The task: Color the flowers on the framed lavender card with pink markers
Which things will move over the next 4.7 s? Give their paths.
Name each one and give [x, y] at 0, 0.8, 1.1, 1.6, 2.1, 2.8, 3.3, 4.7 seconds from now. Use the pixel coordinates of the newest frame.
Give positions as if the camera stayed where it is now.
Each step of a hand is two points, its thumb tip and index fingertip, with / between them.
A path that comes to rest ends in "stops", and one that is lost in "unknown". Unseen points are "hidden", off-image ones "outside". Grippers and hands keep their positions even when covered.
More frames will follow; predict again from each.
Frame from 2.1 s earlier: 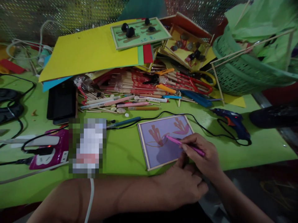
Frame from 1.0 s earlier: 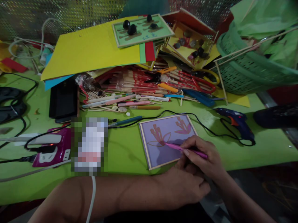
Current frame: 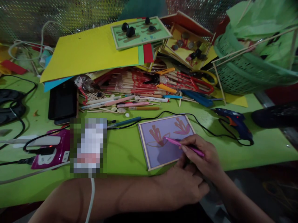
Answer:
right hand: [183, 146]/[181, 146] [188, 142]/[186, 144] [186, 143]/[185, 144] [183, 147]/[182, 146] [184, 149]/[182, 150] [183, 146]/[181, 146] [187, 143]/[186, 145] [187, 142]/[186, 144]

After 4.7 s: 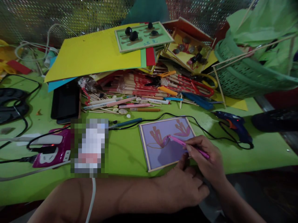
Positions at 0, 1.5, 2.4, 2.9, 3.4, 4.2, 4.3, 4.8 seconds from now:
pink marker: [189, 147] [184, 152] hidden hidden [195, 142] [191, 151] [190, 150] [187, 152]
left hand: [200, 189]/[198, 185] [196, 189]/[200, 184] [190, 180]/[189, 172] [194, 193]/[186, 183] unknown
right hand: [187, 144]/[186, 146] [182, 151]/[180, 151] unknown

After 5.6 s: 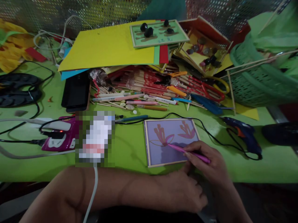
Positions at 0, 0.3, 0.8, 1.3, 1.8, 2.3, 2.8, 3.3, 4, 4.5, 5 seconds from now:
pink marker: [189, 153] [188, 152] [188, 151] [188, 149] [193, 148] [194, 148] [191, 150] [189, 152] [189, 152] [192, 150] [193, 149]
right hand: [185, 152]/[185, 152] [185, 151]/[185, 150] [185, 150]/[184, 150] [186, 148]/[185, 148] [190, 146]/[189, 147] [191, 146]/[190, 147] [189, 148]/[188, 149] [186, 151]/[184, 151] [187, 151]/[185, 151] [190, 148]/[188, 148] [190, 147]/[188, 148]

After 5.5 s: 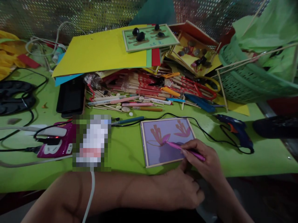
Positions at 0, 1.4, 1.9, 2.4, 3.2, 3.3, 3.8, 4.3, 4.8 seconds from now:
pink marker: [186, 151] [186, 152] [187, 150] [190, 147] [190, 146] [192, 146] [189, 147] [184, 152] [184, 153]
right hand: [183, 149]/[182, 150] [183, 151]/[182, 151] [186, 149]/[184, 149] [186, 145]/[186, 145] [187, 144]/[186, 144] [188, 144]/[187, 144] [185, 145]/[184, 145] [182, 152]/[180, 151] [182, 153]/[180, 152]

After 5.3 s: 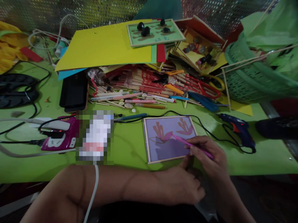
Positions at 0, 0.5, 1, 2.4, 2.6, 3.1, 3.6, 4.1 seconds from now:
pink marker: [192, 147] [186, 141] [171, 144] [175, 143] [174, 143] [170, 145] [172, 145] [177, 145]
right hand: [190, 146]/[188, 143] [181, 143]/[180, 137] [168, 143]/[166, 142] [170, 142]/[170, 142] [169, 143]/[169, 142] [166, 144]/[166, 144] [169, 143]/[168, 144] [172, 143]/[172, 145]

